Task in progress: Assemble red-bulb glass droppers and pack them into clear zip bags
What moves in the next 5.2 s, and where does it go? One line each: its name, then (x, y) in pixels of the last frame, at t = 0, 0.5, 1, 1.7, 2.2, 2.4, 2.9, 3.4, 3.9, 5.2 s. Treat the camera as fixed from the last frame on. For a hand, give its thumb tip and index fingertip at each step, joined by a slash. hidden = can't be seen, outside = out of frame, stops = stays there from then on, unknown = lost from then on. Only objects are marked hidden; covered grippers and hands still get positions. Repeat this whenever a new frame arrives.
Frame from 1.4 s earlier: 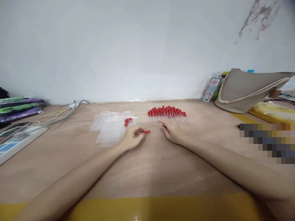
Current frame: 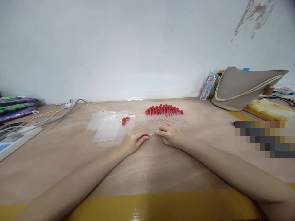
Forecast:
red rubber bulb: (146, 135) (148, 135) (147, 135) (152, 120) (160, 110) (159, 111) hidden hidden hidden hidden
clear glass dropper tube: (153, 134) (152, 134) (152, 135) (160, 122) hidden hidden hidden hidden hidden hidden
red rubber bulb: (127, 118) (127, 118) (127, 118) (127, 118) (127, 118) (127, 118) (126, 118) (129, 117) (145, 135) (147, 134)
clear glass dropper tube: hidden hidden hidden hidden hidden hidden (139, 122) (148, 124) (159, 125) (152, 133)
left hand: (148, 137)/(150, 135) (148, 137)/(150, 134) (149, 137)/(151, 134) (146, 137)/(147, 127) (146, 138)/(149, 133) (146, 138)/(149, 133) (128, 117)/(128, 117) (127, 117)/(126, 119) (145, 135)/(147, 133) (149, 136)/(150, 135)
right hand: (160, 133)/(155, 134) (159, 135)/(154, 134) (158, 136)/(152, 134) (161, 123)/(160, 125) (158, 112)/(159, 111) (155, 112)/(157, 111) (142, 120)/(144, 120) unknown

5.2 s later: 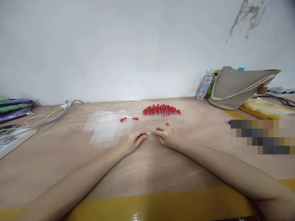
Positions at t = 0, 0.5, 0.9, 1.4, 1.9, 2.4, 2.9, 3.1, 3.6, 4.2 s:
red rubber bulb: (144, 134) (145, 138) (145, 137) (173, 103) (173, 109) hidden hidden hidden hidden hidden
clear glass dropper tube: (150, 133) (151, 137) (150, 137) (175, 113) hidden hidden hidden hidden hidden hidden
red rubber bulb: (136, 118) (136, 118) (136, 118) (136, 118) (136, 118) (136, 119) (134, 115) (131, 118) (142, 135) (142, 132)
clear glass dropper tube: hidden hidden hidden hidden hidden (141, 123) (138, 119) (144, 115) (155, 127) (150, 130)
left hand: (146, 136)/(147, 135) (148, 139)/(149, 138) (147, 138)/(149, 137) (143, 136)/(144, 133) (143, 136)/(144, 135) (133, 120)/(137, 119) (133, 117)/(136, 113) (132, 121)/(135, 118) (146, 136)/(142, 134) (143, 134)/(146, 132)
right hand: (157, 133)/(151, 134) (153, 136)/(151, 138) (152, 136)/(152, 139) (173, 110)/(173, 113) (169, 111)/(170, 113) (141, 118)/(144, 119) (136, 118)/(140, 120) (144, 117)/(146, 119) (161, 130)/(158, 130) (156, 134)/(150, 131)

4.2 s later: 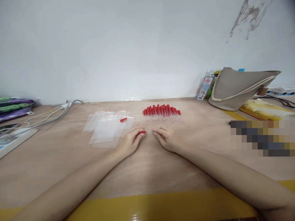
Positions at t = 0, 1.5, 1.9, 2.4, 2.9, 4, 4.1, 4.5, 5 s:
red rubber bulb: (142, 132) (144, 140) (143, 140) (158, 115) (173, 109) hidden hidden hidden hidden
clear glass dropper tube: (150, 131) (151, 138) (151, 140) (163, 120) hidden hidden hidden hidden hidden
red rubber bulb: (123, 120) (123, 120) (123, 120) (123, 120) (123, 120) (124, 113) (129, 115) (144, 134) (143, 134)
clear glass dropper tube: hidden hidden hidden hidden hidden (140, 122) (145, 121) (155, 131) (152, 134)
left hand: (143, 134)/(146, 132) (148, 141)/(149, 140) (148, 141)/(149, 139) (146, 139)/(145, 130) (146, 140)/(147, 137) (127, 115)/(125, 116) (130, 118)/(130, 117) (145, 137)/(148, 135) (146, 136)/(148, 135)
right hand: (156, 134)/(150, 132) (156, 139)/(156, 140) (153, 139)/(152, 141) (164, 121)/(165, 125) (172, 111)/(175, 114) (142, 121)/(144, 122) (146, 122)/(148, 122) (162, 132)/(159, 133) (157, 135)/(157, 136)

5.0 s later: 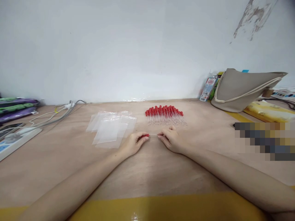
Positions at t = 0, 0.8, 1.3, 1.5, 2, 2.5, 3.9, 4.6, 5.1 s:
red rubber bulb: (146, 135) (145, 139) (144, 136) (144, 137) (147, 140) (136, 122) (141, 114) stops
clear glass dropper tube: (154, 135) (154, 138) (153, 136) (153, 135) (153, 138) (147, 130) (144, 121) stops
clear zip bag: (107, 132) (107, 132) (107, 132) (107, 132) (107, 132) (107, 132) (107, 130) (107, 129) (114, 128)
left hand: (148, 137)/(150, 136) (149, 140)/(149, 139) (148, 139)/(149, 137) (148, 139)/(148, 137) (150, 141)/(151, 140) (143, 122)/(138, 120) (124, 130)/(121, 125) (124, 130)/(121, 134) (124, 124)/(127, 122)
right hand: (160, 136)/(159, 137) (158, 137)/(156, 139) (157, 136)/(157, 140) (157, 136)/(156, 136) (156, 137)/(159, 142) (155, 140)/(152, 135) (165, 134)/(160, 132) stops

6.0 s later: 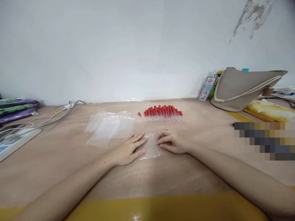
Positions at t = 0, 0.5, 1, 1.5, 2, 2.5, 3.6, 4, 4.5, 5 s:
clear zip bag: (148, 146) (148, 144) (152, 143) (152, 143) (153, 141) (153, 141) (155, 136) stops
red-bulb glass dropper: hidden hidden (171, 108) (167, 110) (174, 127) (161, 138) (155, 138) (156, 141) stops
left hand: (144, 152)/(149, 138) (141, 151)/(146, 137) (142, 154)/(149, 140) (142, 153)/(148, 141) (143, 151)/(147, 137) (145, 151)/(149, 136) (145, 144)/(147, 136) stops
right hand: (161, 146)/(156, 145) (164, 159)/(156, 152) (168, 109)/(168, 109) (165, 103)/(166, 103) (179, 117)/(181, 119) (167, 138)/(167, 136) (163, 136)/(164, 134) (164, 134)/(167, 134) (168, 111)/(167, 111) (163, 104)/(164, 105)

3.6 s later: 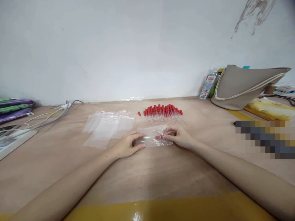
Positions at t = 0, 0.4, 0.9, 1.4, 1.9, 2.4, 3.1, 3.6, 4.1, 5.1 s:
red-bulb glass dropper: hidden hidden (170, 108) (165, 109) (174, 126) (163, 138) (158, 138) stops
red-bulb glass dropper: hidden hidden hidden hidden hidden hidden hidden (169, 108) (172, 105) (161, 134)
left hand: (144, 144)/(146, 136) (144, 143)/(145, 141) (143, 144)/(144, 142) (143, 145)/(144, 142) (144, 144)/(146, 138) (144, 144)/(147, 136) (143, 144)/(144, 142) (144, 144)/(143, 143) (143, 144)/(143, 142) (144, 144)/(148, 134)
right hand: (164, 136)/(164, 134) (165, 134)/(168, 133) (168, 110)/(167, 110) (163, 103)/(164, 104) (177, 117)/(180, 118) (169, 139)/(171, 136) (170, 119)/(170, 119) (167, 109)/(169, 109) (170, 100)/(170, 105) (169, 134)/(167, 133)

